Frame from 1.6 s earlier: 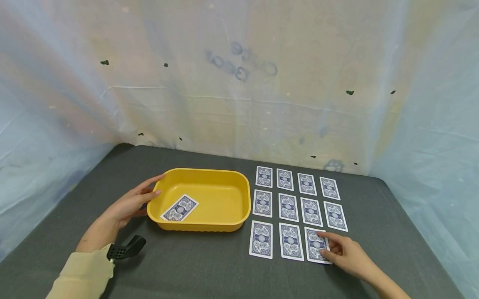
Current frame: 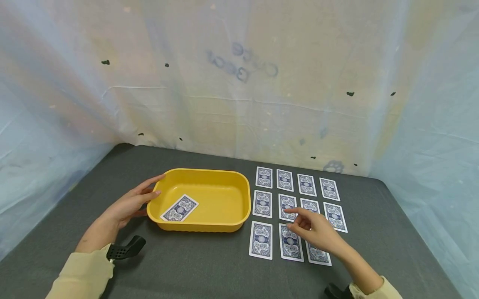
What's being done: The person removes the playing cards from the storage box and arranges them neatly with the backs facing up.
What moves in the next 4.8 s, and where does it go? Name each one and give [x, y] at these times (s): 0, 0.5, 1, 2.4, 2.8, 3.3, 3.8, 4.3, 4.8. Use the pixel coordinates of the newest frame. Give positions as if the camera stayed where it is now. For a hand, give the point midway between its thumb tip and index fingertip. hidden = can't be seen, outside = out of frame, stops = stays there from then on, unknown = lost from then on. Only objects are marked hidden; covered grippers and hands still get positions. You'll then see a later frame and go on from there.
right hand: [283, 221] [265, 211] [242, 200] [181, 197] [176, 202] [178, 208] [182, 208] [176, 209] [176, 199]

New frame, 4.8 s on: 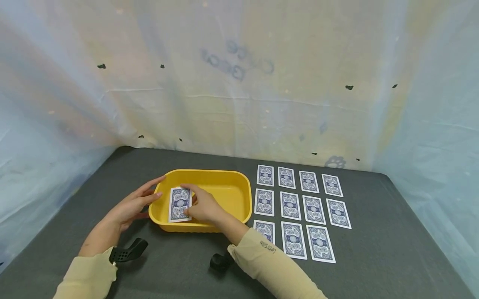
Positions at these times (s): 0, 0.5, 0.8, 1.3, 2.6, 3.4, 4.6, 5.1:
blue-backed playing card: [180, 204] [188, 195] [197, 195] [211, 198] [251, 205] [280, 217] [331, 235] [345, 242]
right hand: [177, 201] [186, 192] [195, 191] [210, 194] [250, 201] [278, 212] [328, 226] [343, 232]

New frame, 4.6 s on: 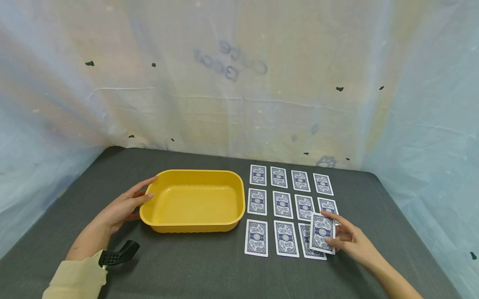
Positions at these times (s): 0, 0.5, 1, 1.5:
blue-backed playing card: [323, 233] [336, 239] [339, 243] [339, 245]
right hand: [320, 225] [334, 230] [334, 235] [333, 243]

